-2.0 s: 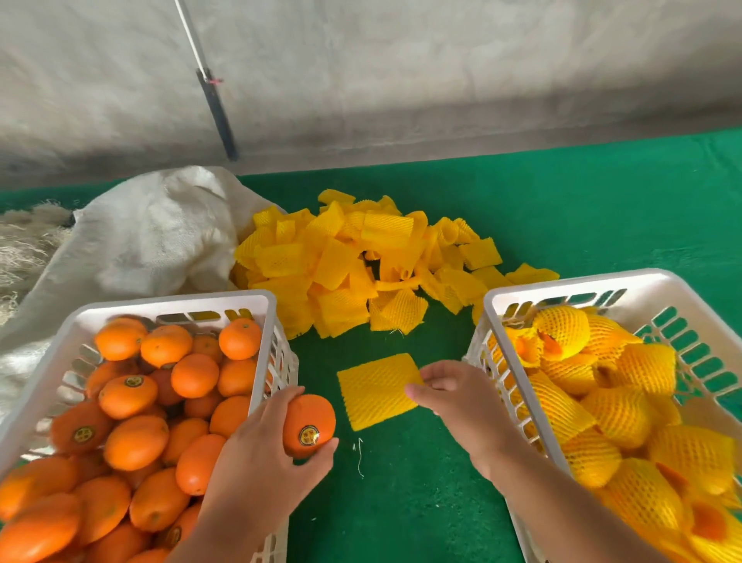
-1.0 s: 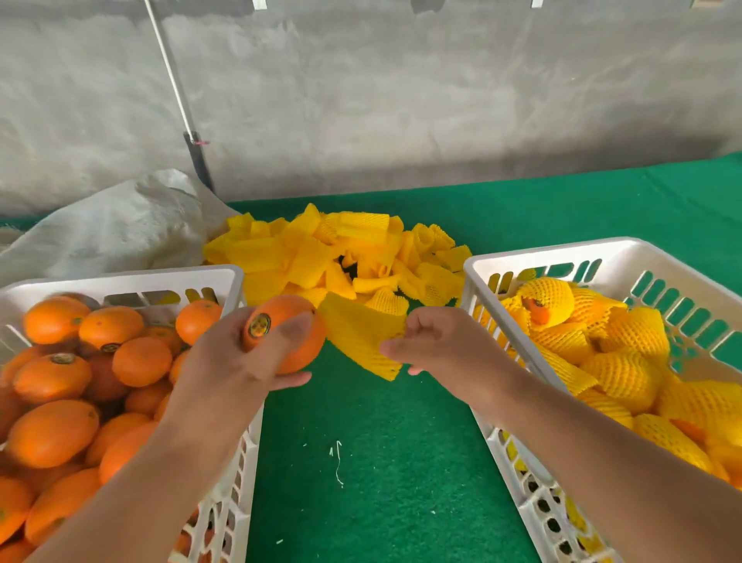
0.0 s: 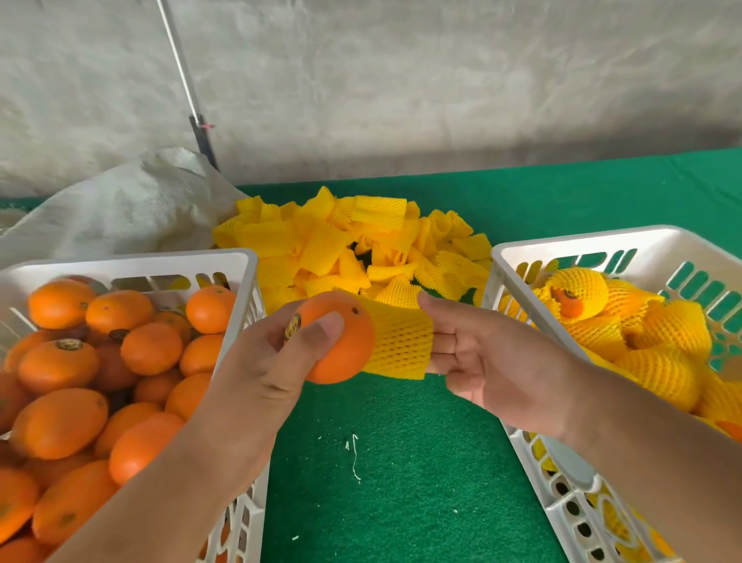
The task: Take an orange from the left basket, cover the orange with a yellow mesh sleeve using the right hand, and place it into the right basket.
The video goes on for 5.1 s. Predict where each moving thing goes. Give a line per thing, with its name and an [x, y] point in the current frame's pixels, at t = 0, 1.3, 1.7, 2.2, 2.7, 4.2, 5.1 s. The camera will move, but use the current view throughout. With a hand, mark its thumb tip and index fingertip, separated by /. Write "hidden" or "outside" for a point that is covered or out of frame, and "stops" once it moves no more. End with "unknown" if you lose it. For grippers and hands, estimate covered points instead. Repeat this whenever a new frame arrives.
orange with sticker: [332, 338] [322, 345] [341, 347] [366, 346] [374, 363] [371, 370] [344, 348]
yellow mesh sleeve: [394, 340] [387, 346] [385, 351] [392, 351] [380, 363] [376, 370] [357, 347]
left hand: [332, 311]/[354, 296] [361, 356]/[328, 320] [365, 392]/[351, 303] [368, 379]/[361, 314] [355, 325]/[340, 356] [407, 428]/[380, 306] [376, 363]/[350, 318]
right hand: [418, 301]/[392, 326] [410, 325]/[404, 348] [405, 352]/[420, 375] [409, 344]/[362, 336] [383, 394]/[352, 377] [399, 381]/[371, 355] [391, 368]/[400, 323]

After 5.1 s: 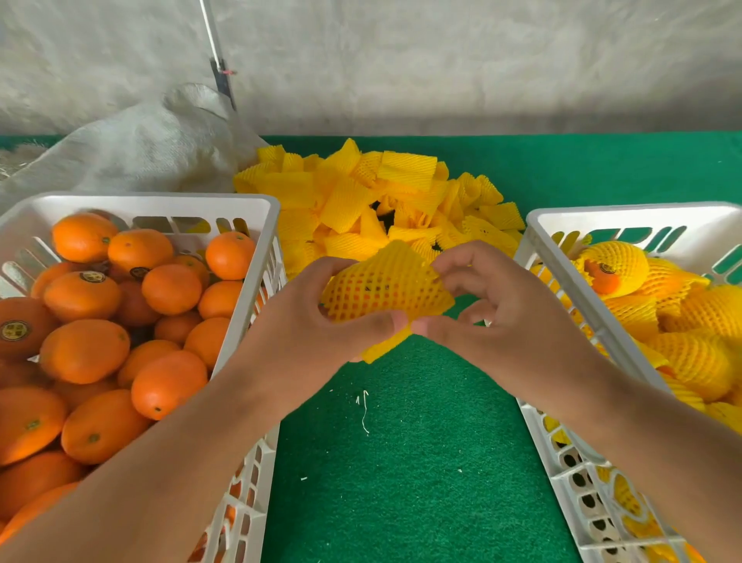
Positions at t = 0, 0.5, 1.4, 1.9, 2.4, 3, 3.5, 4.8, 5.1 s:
orange with sticker: [371, 297] [393, 307] [419, 318] [450, 288] [651, 311] [662, 311] stops
yellow mesh sleeve: [385, 297] [395, 308] [416, 318] [450, 293] [651, 311] [662, 311] [667, 316] stops
orange with sticker: [169, 384] [169, 384] [169, 384] [169, 384] [169, 384] [169, 384] [169, 384] [254, 274] [273, 269]
left hand: [404, 316]/[377, 269] [389, 283]/[376, 258] [415, 327]/[382, 256] [361, 266]/[364, 277] [370, 328]/[354, 339] [215, 365]/[217, 334] [167, 422]/[143, 357] [296, 290]/[266, 238] [323, 303]/[291, 232]
right hand: [417, 323]/[430, 278] [406, 337]/[411, 288] [394, 360]/[403, 284] [437, 282]/[457, 234] [643, 305]/[698, 261] [668, 296]/[704, 261] [539, 326]/[579, 287] [407, 307]/[419, 288] [391, 286]/[403, 276]

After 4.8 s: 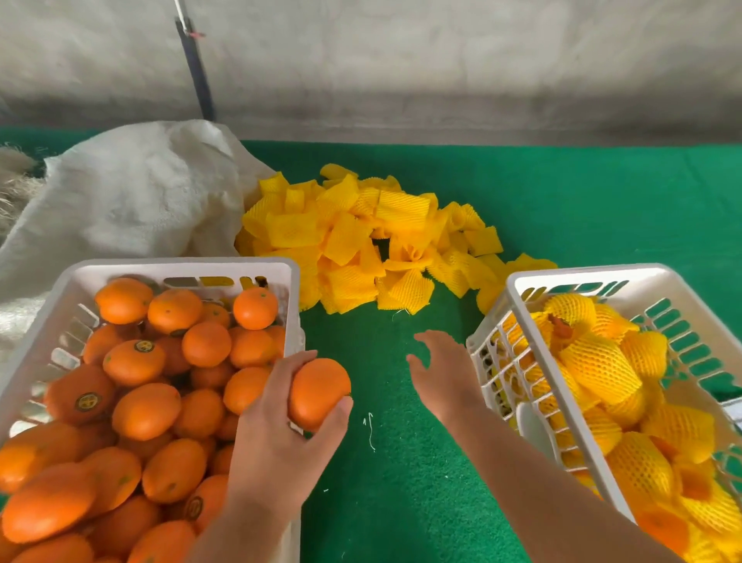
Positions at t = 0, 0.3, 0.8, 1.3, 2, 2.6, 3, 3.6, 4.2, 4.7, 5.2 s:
orange with sticker: [319, 394] [332, 388] [340, 391] [340, 399] [343, 401] [326, 466] [330, 492] [325, 513] [317, 517] outside [290, 552]
yellow mesh sleeve: [407, 291] [407, 291] [408, 289] [409, 289] [402, 296] [413, 411] [411, 428] [408, 461] [417, 469] [436, 505] [423, 502]
left hand: [351, 407]/[318, 353] [368, 412]/[339, 351] [376, 411]/[345, 349] [374, 414]/[340, 359] [378, 418]/[345, 361] [316, 444]/[325, 412] [338, 479]/[328, 401] [354, 514]/[334, 409] [328, 524]/[329, 417] outside/[372, 465] outside/[316, 438]
right hand: [409, 355]/[417, 335] [390, 321]/[399, 308] [409, 315]/[415, 303] [412, 314]/[422, 304] [418, 308]/[423, 311] [462, 404]/[457, 380] [434, 448]/[446, 425] [434, 470]/[453, 466] [474, 550]/[460, 485] outside/[405, 523] outside/[398, 507]

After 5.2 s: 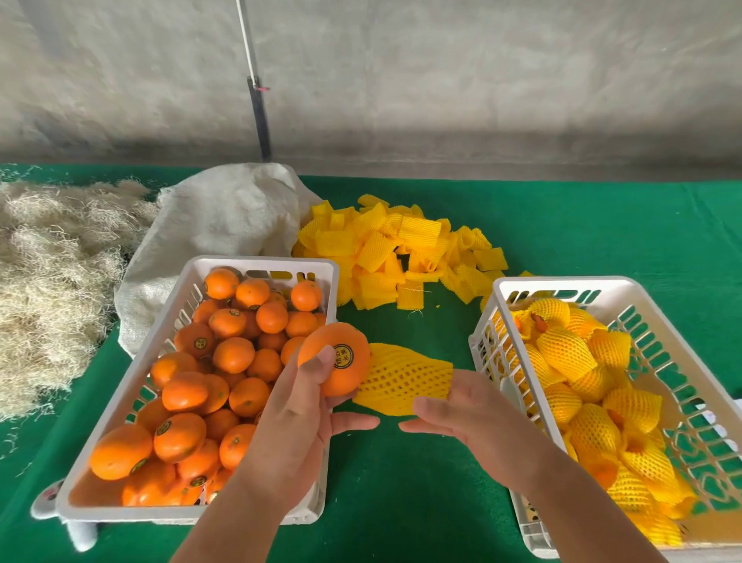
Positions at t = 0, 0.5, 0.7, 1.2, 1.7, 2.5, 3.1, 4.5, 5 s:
orange with sticker: [334, 359] [342, 347] [360, 352] [358, 355] [375, 366] [401, 375] [413, 379] [412, 377] [406, 374]
yellow mesh sleeve: [402, 380] [405, 375] [419, 379] [427, 376] [423, 371] [406, 375] [414, 380] [411, 372] [412, 371]
left hand: [329, 346]/[346, 331] [342, 337]/[352, 320] [358, 341]/[358, 315] [383, 353]/[344, 334] [406, 402]/[382, 331] [386, 353]/[376, 362] [379, 356]/[381, 372] [406, 390]/[390, 336] [431, 411]/[400, 332]
right hand: [408, 394]/[387, 372] [400, 402]/[383, 379] [420, 388]/[397, 365] [423, 403]/[399, 367] [412, 408]/[389, 366] [385, 404]/[378, 386] [391, 414]/[396, 403] [405, 398]/[421, 350] [408, 379]/[431, 332]

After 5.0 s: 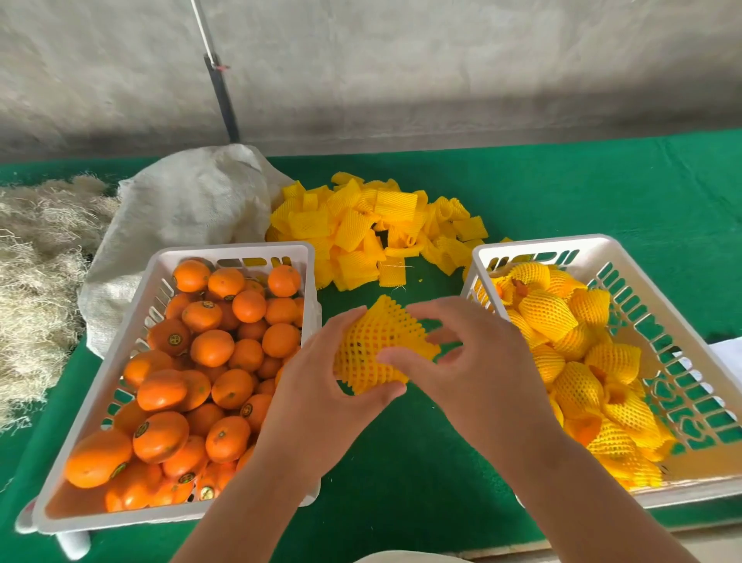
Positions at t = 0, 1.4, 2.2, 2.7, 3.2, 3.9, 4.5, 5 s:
orange with sticker: [377, 349] [394, 338] [454, 336] [601, 323] [593, 319] [600, 324] stops
yellow mesh sleeve: [383, 346] [399, 332] [457, 332] [604, 318] stops
orange with sticker: [161, 390] [161, 390] [161, 390] [161, 390] [161, 390] [161, 390] [141, 375] [207, 331]
left hand: [409, 385]/[372, 307] [416, 376]/[375, 292] [476, 368]/[448, 307] [312, 383]/[257, 359] [310, 395]/[302, 407] [269, 390]/[266, 379] [187, 381]/[170, 341] [210, 320]/[220, 316]
right hand: [380, 355]/[404, 304] [410, 335]/[393, 317] [467, 316]/[460, 308] [607, 305]/[619, 321] [603, 297]/[623, 312] [496, 361]/[499, 333] [499, 353]/[500, 342] [432, 317]/[436, 305]

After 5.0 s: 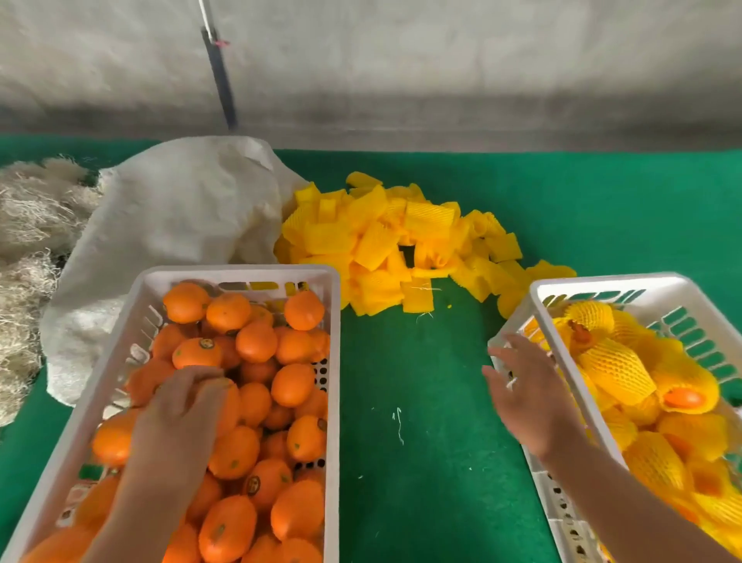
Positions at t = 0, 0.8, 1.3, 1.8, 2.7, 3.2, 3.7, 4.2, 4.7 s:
orange with sticker: [212, 405] [381, 328] [390, 369] [367, 509] outside [460, 511] [458, 497] [444, 515] [483, 549]
yellow mesh sleeve: [429, 219] [424, 216] [440, 330] [446, 424] [521, 479] [488, 482] [458, 428] [447, 435] [464, 434]
left hand: [216, 384]/[228, 378] [416, 343]/[369, 312] [421, 370]/[376, 331] [408, 451]/[394, 428] [465, 497]/[465, 491] [470, 470]/[465, 492] [468, 465]/[465, 479] [447, 483]/[447, 501] [480, 511]/[485, 526]
right hand: [488, 371]/[489, 353] [444, 213]/[445, 214] [461, 331]/[475, 315] [488, 423]/[480, 394] [548, 482]/[540, 437] [524, 491]/[491, 493] [482, 509]/[443, 484] [475, 450]/[447, 431] [473, 453]/[468, 466]

